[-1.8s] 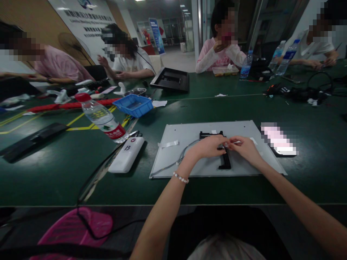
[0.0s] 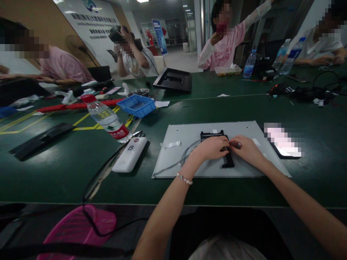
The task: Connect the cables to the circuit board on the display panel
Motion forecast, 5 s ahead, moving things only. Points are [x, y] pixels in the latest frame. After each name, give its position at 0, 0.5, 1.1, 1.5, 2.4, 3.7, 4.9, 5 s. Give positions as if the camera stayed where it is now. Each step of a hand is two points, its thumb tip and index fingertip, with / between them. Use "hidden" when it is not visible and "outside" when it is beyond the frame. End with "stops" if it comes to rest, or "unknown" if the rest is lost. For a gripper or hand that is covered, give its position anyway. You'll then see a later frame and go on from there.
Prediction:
long white tape strip: [172, 144] [172, 144] hidden hidden hidden [184, 154] [187, 153] [188, 154]
left hand: [228, 152]/[230, 150] [202, 139]/[205, 131] [185, 149]/[188, 142] [180, 148]/[186, 145] [176, 148]/[178, 149] [182, 150]/[183, 147] [183, 149]/[185, 149] [183, 150]/[185, 149]
right hand: [232, 146]/[229, 146] [232, 144]/[230, 144] [234, 144]/[231, 145] [233, 145]/[230, 146] [233, 144]/[229, 145] [191, 164]/[185, 149] [195, 159]/[188, 156] [194, 161]/[187, 157]

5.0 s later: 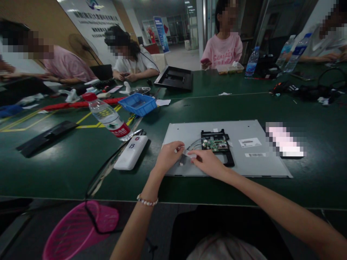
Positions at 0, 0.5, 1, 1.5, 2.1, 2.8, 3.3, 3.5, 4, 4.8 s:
long white tape strip: [188, 153] [188, 153] [186, 153] [187, 154] [188, 155] [188, 156] [187, 156] [188, 155] [167, 144] [174, 145]
left hand: [183, 149]/[185, 148] [183, 149]/[186, 148] [182, 150]/[185, 150] [185, 154]/[187, 152] [187, 156]/[187, 152] [187, 155]/[187, 152] [187, 155]/[185, 153] [186, 155]/[186, 152] [174, 143]/[175, 142] [177, 145]/[178, 141]
right hand: [194, 160]/[187, 156] [192, 161]/[188, 160] [191, 165]/[187, 161] [194, 164]/[188, 160] [194, 171]/[193, 165] [216, 161]/[208, 147] [231, 148]/[229, 146] [231, 145]/[231, 136] [230, 145]/[224, 143] [233, 151]/[225, 143]

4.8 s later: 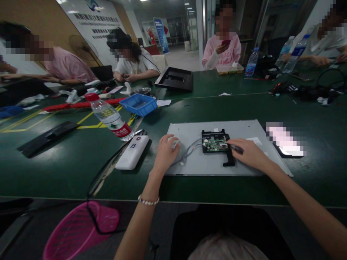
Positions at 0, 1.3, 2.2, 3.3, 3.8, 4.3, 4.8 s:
left hand: [178, 144]/[179, 141] [184, 149]/[186, 144] [184, 150]/[187, 143] [210, 133]/[213, 128] [209, 133]/[210, 134] stops
right hand: [234, 151]/[226, 143] [239, 147]/[234, 147] [212, 137]/[206, 132] [214, 133]/[209, 133] [214, 133]/[210, 134] [216, 136]/[212, 133] [218, 132]/[213, 131]

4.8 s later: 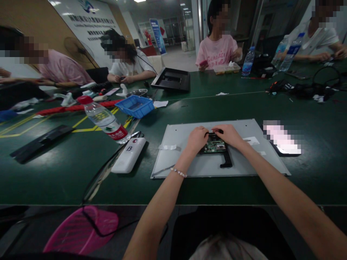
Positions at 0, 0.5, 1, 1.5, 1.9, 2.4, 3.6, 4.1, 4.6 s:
small white tape piece: hidden [222, 121] [218, 127] [218, 127] [218, 126] [222, 123] [215, 131] [213, 131] [212, 131]
left hand: [207, 134]/[209, 133] [207, 134]/[209, 134] [207, 134]/[209, 134] [209, 136]/[212, 132] [210, 137]/[213, 135] [210, 137]/[213, 135] [215, 148]/[212, 133] stops
right hand: [216, 132]/[211, 131] [226, 124]/[219, 122] [223, 128]/[219, 127] [223, 128]/[219, 128] [223, 129]/[218, 128] [225, 125]/[221, 126] [220, 130]/[217, 131] [217, 133]/[214, 134] [215, 134]/[213, 136]

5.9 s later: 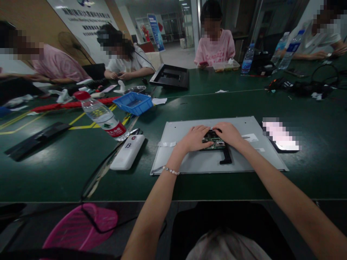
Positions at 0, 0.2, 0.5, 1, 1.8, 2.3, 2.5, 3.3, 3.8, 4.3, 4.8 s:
small white tape piece: hidden hidden hidden hidden [238, 138] [228, 135] [224, 137] [230, 138] [225, 140] hidden hidden
left hand: [212, 143]/[212, 129] [213, 143]/[212, 131] [212, 143]/[212, 130] [213, 143]/[212, 130] [213, 143]/[212, 131] [212, 144]/[213, 131] [213, 140]/[216, 130] [224, 151]/[229, 144] [224, 146]/[229, 141] [224, 149]/[228, 143] [224, 149]/[227, 144]
right hand: [215, 130]/[212, 131] [215, 131]/[212, 132] [219, 127]/[217, 126] [235, 147]/[230, 138] [241, 142]/[237, 140] [231, 138]/[226, 137] [228, 137]/[224, 137] [231, 137]/[231, 136] [227, 139]/[226, 137] [229, 141]/[226, 140] [229, 143]/[226, 142]

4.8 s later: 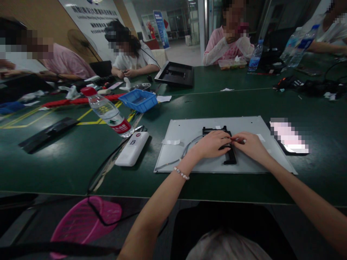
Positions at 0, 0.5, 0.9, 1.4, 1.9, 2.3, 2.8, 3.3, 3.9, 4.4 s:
long white tape strip: [171, 142] [171, 142] [173, 143] [175, 143] [177, 143] [177, 142] [183, 142] stops
left hand: [229, 149]/[232, 143] [224, 139]/[228, 133] [192, 139]/[192, 130] [191, 144]/[191, 142] [175, 138]/[171, 135] [174, 139]/[172, 141] [183, 139]/[178, 141] [188, 140]/[183, 130] [186, 139]/[185, 133] [180, 138]/[184, 135]

